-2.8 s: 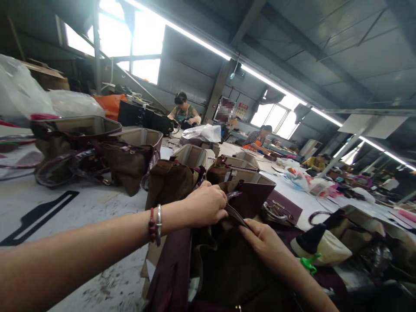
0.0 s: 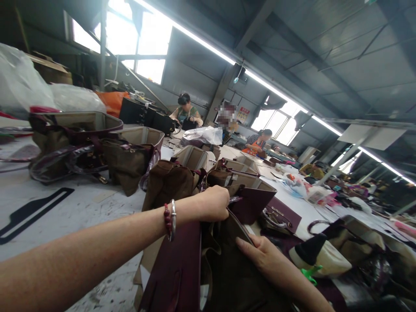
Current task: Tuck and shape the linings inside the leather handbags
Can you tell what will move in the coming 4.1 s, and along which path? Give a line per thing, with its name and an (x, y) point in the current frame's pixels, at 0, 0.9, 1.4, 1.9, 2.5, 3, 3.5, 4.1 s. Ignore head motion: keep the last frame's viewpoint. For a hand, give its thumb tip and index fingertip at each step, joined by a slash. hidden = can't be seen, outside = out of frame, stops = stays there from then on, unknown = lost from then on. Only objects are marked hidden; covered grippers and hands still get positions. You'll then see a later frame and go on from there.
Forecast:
burgundy leather handbag with olive-brown lining: (211, 270) (219, 265) (227, 247) (227, 276) (179, 309) (177, 255) (170, 269) (170, 264)
right hand: (236, 239)/(230, 250) (239, 235)/(236, 246) (226, 225)/(222, 226) (234, 225)/(230, 230) (232, 247)/(231, 230) (186, 259)/(186, 253) (185, 237)/(189, 245) (186, 221)/(189, 229)

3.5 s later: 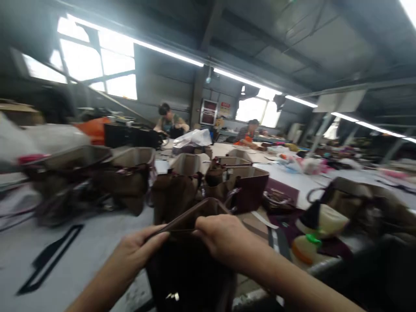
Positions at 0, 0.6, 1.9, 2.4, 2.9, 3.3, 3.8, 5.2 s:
burgundy leather handbag with olive-brown lining: (190, 264) (188, 260) (207, 268) (208, 266) (209, 265) (210, 262) (211, 262) (212, 265)
left hand: (167, 235)/(174, 233) (167, 234)/(177, 227) (186, 239)/(189, 242) (189, 240)/(195, 235) (201, 236)/(203, 243) (201, 234)/(202, 240) (196, 231)/(193, 243) (200, 248)/(199, 245)
right hand: (196, 235)/(201, 240) (193, 222)/(197, 228) (202, 220)/(203, 225) (203, 217)/(205, 225) (205, 217)/(207, 225) (206, 218)/(207, 225) (206, 218)/(207, 226) (211, 221)/(213, 230)

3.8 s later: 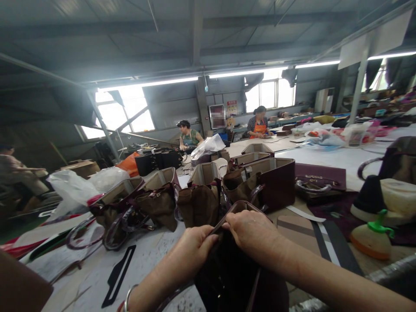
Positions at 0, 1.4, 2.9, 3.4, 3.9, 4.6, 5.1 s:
burgundy leather handbag with olive-brown lining: (239, 267) (241, 269) (242, 267) (244, 265) (244, 264) (246, 269) (246, 259)
left hand: (218, 236)/(219, 249) (224, 254)/(226, 250) (225, 244)/(231, 244) (232, 246)/(238, 242) (232, 234)/(232, 245) (229, 235)/(231, 247) (233, 235)/(234, 247)
right hand: (226, 222)/(231, 230) (233, 225)/(238, 233) (232, 222)/(236, 230) (232, 221)/(237, 229) (234, 222)/(240, 225) (245, 213)/(249, 213) (243, 210)/(241, 205)

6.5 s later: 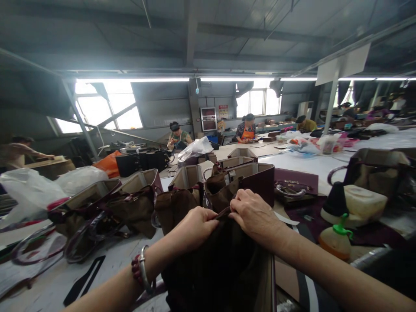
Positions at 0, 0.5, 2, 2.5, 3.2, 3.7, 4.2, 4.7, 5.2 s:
burgundy leather handbag with olive-brown lining: (218, 267) (218, 260) (223, 262) (229, 261) (233, 293) (218, 260) (218, 252) (225, 268) (228, 286)
left hand: (222, 225)/(222, 232) (223, 225)/(224, 234) (224, 225)/(224, 233) (225, 218)/(233, 221) (214, 225)/(223, 229) (209, 226)/(220, 228) (207, 230)/(219, 228) (210, 228)/(220, 229) (212, 226)/(222, 229)
right hand: (233, 214)/(234, 213) (234, 210)/(235, 211) (231, 213)/(230, 216) (245, 229)/(243, 216) (236, 232)/(233, 223) (237, 221)/(233, 223) unknown

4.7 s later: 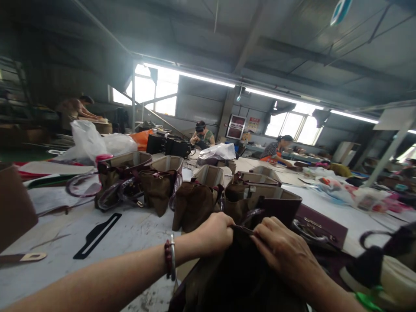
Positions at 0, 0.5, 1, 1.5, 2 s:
burgundy leather handbag with olive-brown lining: (239, 277) (238, 296) (242, 297) (233, 292) (238, 296)
right hand: (257, 236)/(259, 245) (257, 234)/(262, 239) (254, 235)/(255, 245) (243, 228)/(248, 236) (263, 247)/(262, 251)

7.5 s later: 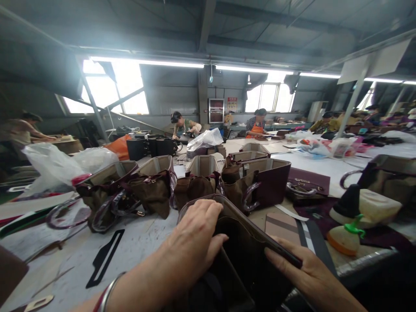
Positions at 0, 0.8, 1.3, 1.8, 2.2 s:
burgundy leather handbag with olive-brown lining: (237, 264) (234, 266) (237, 272) (239, 274) (240, 276)
left hand: (221, 235)/(225, 214) (235, 217)/(234, 225) (236, 213)/(237, 216) (241, 214)/(238, 222) (242, 213)/(240, 219)
right hand: (266, 251)/(250, 237) (272, 239)/(260, 229) (258, 240)/(256, 220) (261, 242)/(260, 244) (263, 238)/(262, 245)

